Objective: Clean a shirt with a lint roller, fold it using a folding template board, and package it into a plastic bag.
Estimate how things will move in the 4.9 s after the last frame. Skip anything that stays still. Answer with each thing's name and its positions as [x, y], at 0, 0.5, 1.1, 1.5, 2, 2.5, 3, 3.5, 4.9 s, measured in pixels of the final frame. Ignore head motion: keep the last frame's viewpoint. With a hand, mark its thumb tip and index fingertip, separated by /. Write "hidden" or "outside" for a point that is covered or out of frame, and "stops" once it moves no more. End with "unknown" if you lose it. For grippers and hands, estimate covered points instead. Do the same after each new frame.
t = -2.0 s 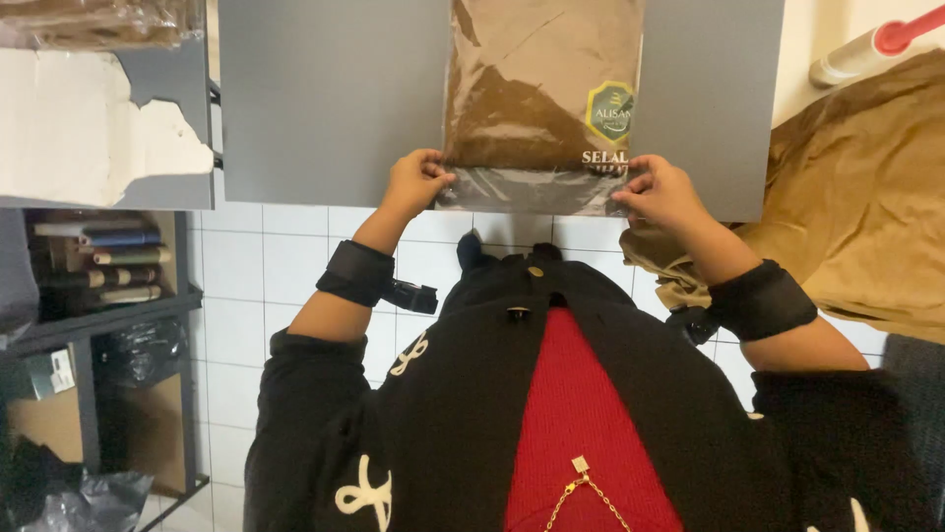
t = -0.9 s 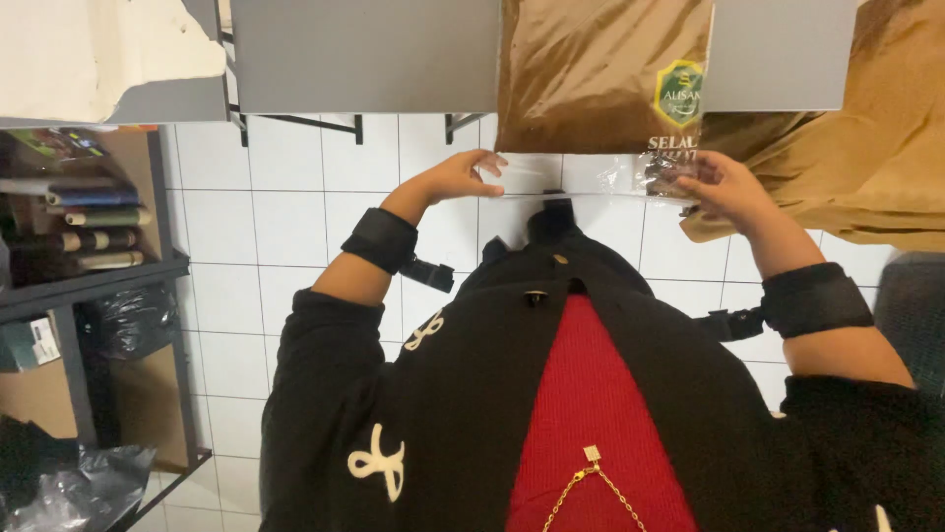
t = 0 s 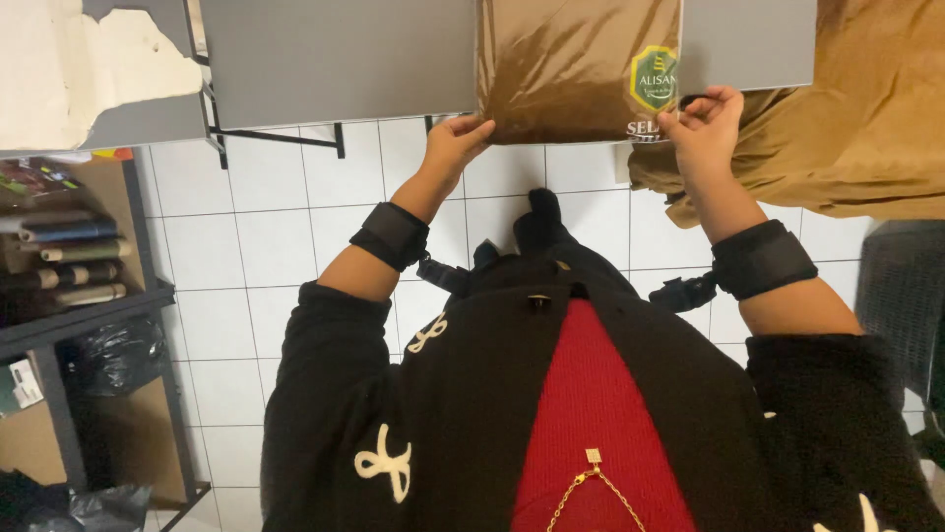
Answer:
folded brown shirt in clear plastic bag: [577, 62] [601, 51] [593, 47] [557, 62] [352, 44] outside outside outside hidden
left hand: [488, 125]/[491, 123] [522, 128]/[489, 93] [536, 139]/[517, 117] [514, 120]/[497, 97] [236, 79]/[186, 58] outside outside [15, 73]/outside [455, 170]/[461, 95]
right hand: [663, 116]/[706, 89] [708, 65]/[742, 32] [713, 101]/[694, 123] [691, 104]/[683, 111] outside outside outside outside [725, 253]/[735, 235]

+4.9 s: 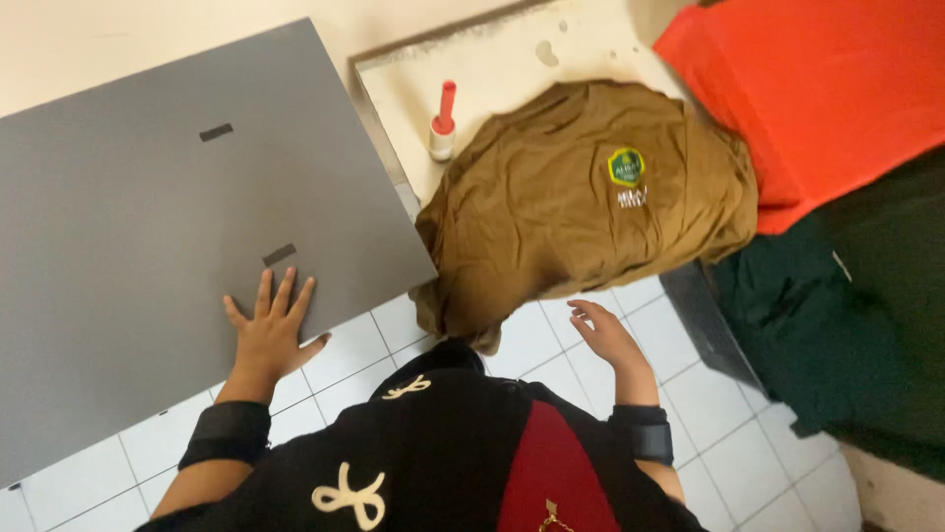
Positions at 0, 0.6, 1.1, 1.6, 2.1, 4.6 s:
brown long-sleeve shirt with logo: [591, 192] [565, 203] [458, 268] [452, 283] outside [42, 326]
left hand: [326, 338]/[309, 279] [279, 363]/[292, 307] [366, 382]/[368, 373] [399, 460]/[401, 447] [334, 488]/[278, 444] unknown
right hand: [571, 317]/[572, 300] [595, 135]/[592, 110] [556, 177]/[552, 170] [508, 164]/[505, 159] [348, 433]/[335, 451] [274, 164]/[259, 95]

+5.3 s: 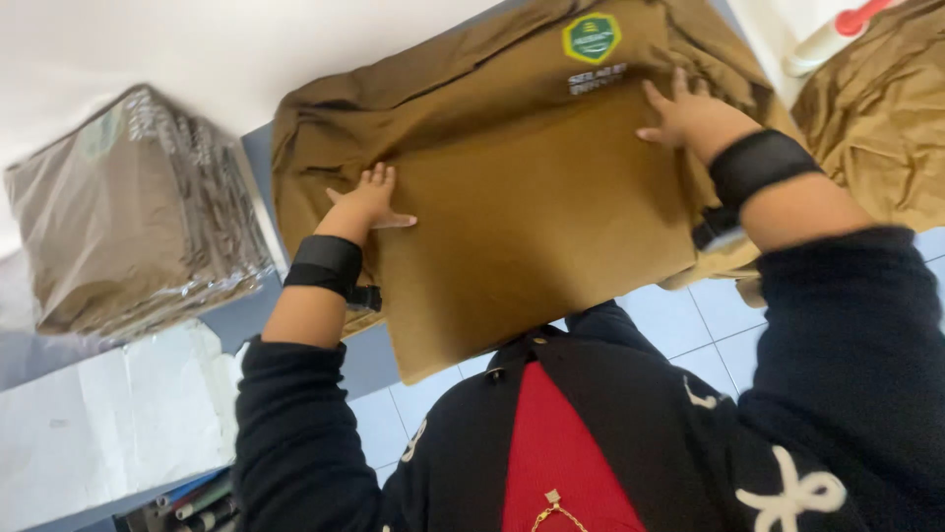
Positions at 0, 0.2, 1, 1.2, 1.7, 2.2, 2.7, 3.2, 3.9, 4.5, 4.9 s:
brown long-sleeve shirt with logo: [532, 185] [526, 205] [568, 202] [569, 212] [606, 228] [605, 203] [613, 215] [626, 202] [648, 190] [671, 220] [686, 232]
lint roller with red handle: [842, 31] [842, 31] [842, 31] [842, 31] [872, 51] [899, 68] outside outside outside [808, 236] [721, 267]
left hand: [415, 227]/[394, 169] [423, 235]/[383, 174] [493, 334]/[444, 286] [484, 316]/[434, 264] [476, 293]/[443, 252] [508, 371]/[481, 335] [515, 369]/[489, 334] [528, 365]/[503, 331] [551, 356]/[525, 321] [552, 383]/[537, 343] [562, 366]/[541, 325]
right hand: [636, 139]/[645, 84] [622, 126]/[628, 86] [723, 252]/[700, 178] [725, 239]/[696, 161] [767, 150]/[756, 126] outside/[944, 64] outside outside outside [852, 274]/[852, 248] [760, 308]/[750, 289]

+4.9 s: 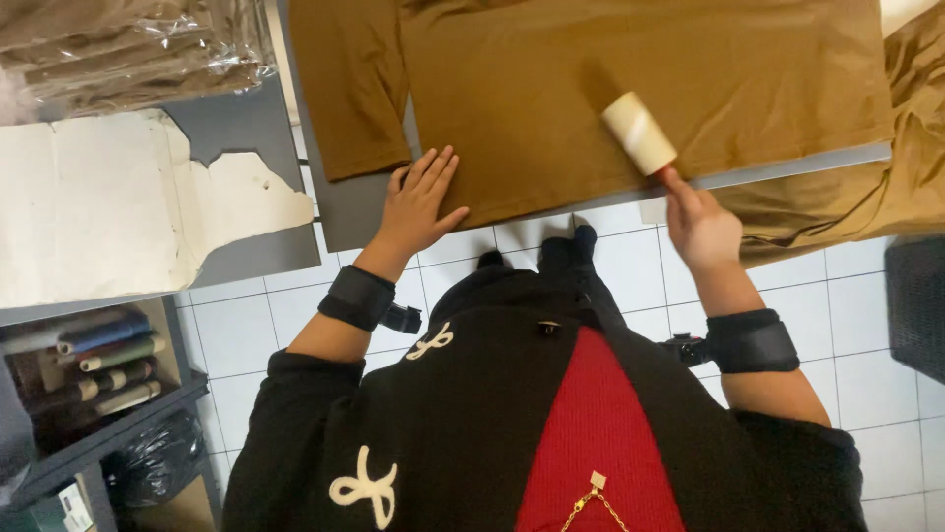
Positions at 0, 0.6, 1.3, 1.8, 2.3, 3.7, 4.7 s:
brown long-sleeve shirt with logo: [628, 81] [610, 72] [621, 59] [614, 59] [626, 65] [587, 48] [580, 60]
lint roller with red handle: [650, 145] [632, 142] [622, 91] [692, 69] [616, 155] [765, 123] [636, 90]
left hand: [464, 210]/[452, 157] [465, 216]/[450, 160] [465, 217]/[446, 161] [461, 211]/[445, 165] [457, 211]/[447, 169] [444, 207]/[436, 157] [456, 215]/[437, 153]
right hand: [671, 197]/[669, 173] [664, 188]/[658, 166] [640, 159]/[641, 114] [663, 137]/[684, 86] [646, 203]/[644, 175] [732, 181]/[759, 164] [637, 148]/[659, 115]

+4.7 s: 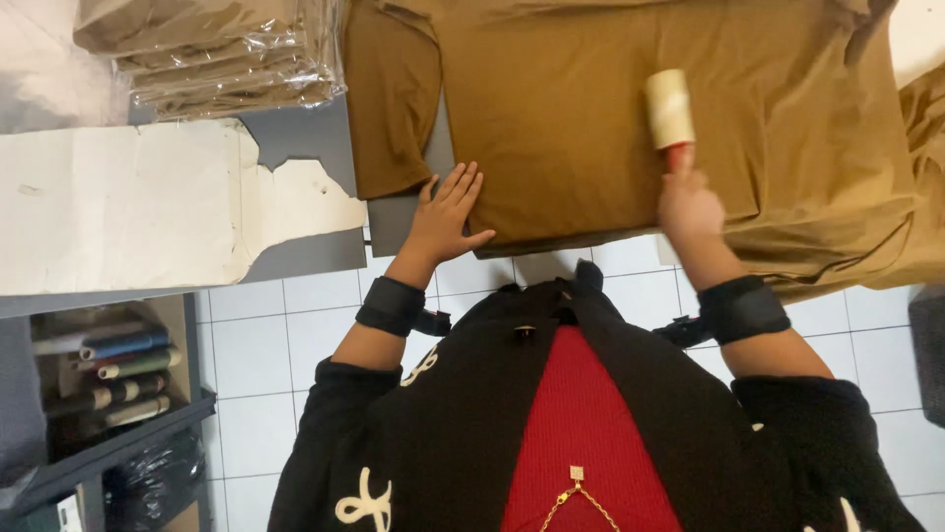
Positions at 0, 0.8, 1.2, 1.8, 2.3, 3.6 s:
brown long-sleeve shirt with logo: [620, 96] [629, 99] [621, 122] [621, 113] [619, 124] [574, 160]
lint roller with red handle: [672, 126] [830, 113] [821, 163] [553, 166] [506, 142] outside
left hand: [492, 233]/[479, 174] [481, 225]/[480, 197] [479, 247]/[477, 216] [482, 227]/[471, 184] [477, 231]/[468, 186] [444, 247]/[433, 211]
right hand: [669, 181]/[692, 151] [786, 163]/[838, 147] [804, 220]/[832, 187] [589, 205]/[585, 174] [549, 177]/[543, 143] outside

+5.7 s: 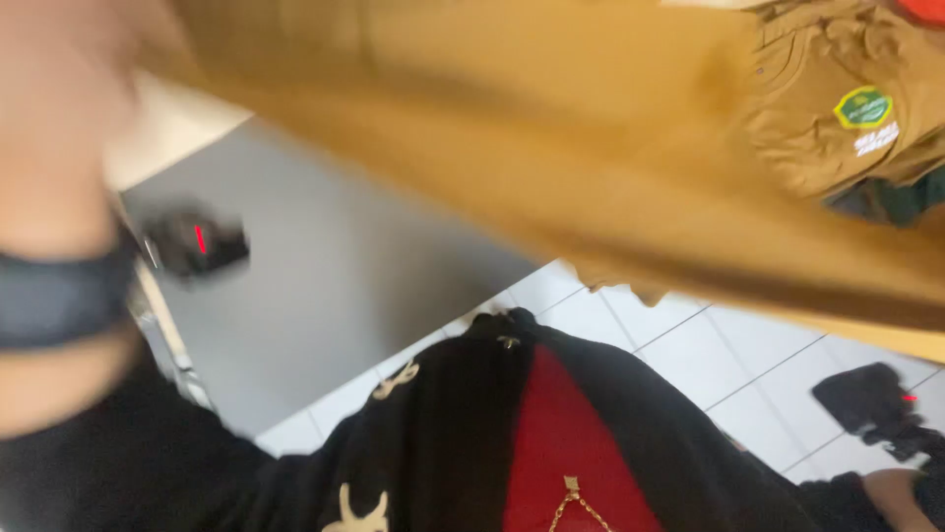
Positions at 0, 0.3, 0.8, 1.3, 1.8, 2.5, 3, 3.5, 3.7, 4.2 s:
brown long-sleeve shirt with logo: [546, 133] [532, 191] [520, 177] [509, 169] [465, 167] [499, 183] [490, 188] [503, 200] [494, 208] [484, 210]
left hand: [199, 160]/[195, 145] [352, 291]/[359, 283] [381, 227]/[375, 200] [405, 193]/[393, 182] [196, 147]/[187, 153] [267, 194]/[250, 198] [311, 236]/[282, 224] [315, 235]/[286, 222] [318, 234]/[290, 221] [321, 224]/[292, 212]
right hand: [852, 324]/[849, 310] [698, 311]/[691, 299] [655, 239]/[658, 232] [622, 129]/[644, 140] [715, 124]/[716, 127] [648, 63]/[654, 49] [560, 13]/[562, 9] [581, 61]/[568, 64] [614, 110]/[608, 102] [590, 153]/[580, 144]

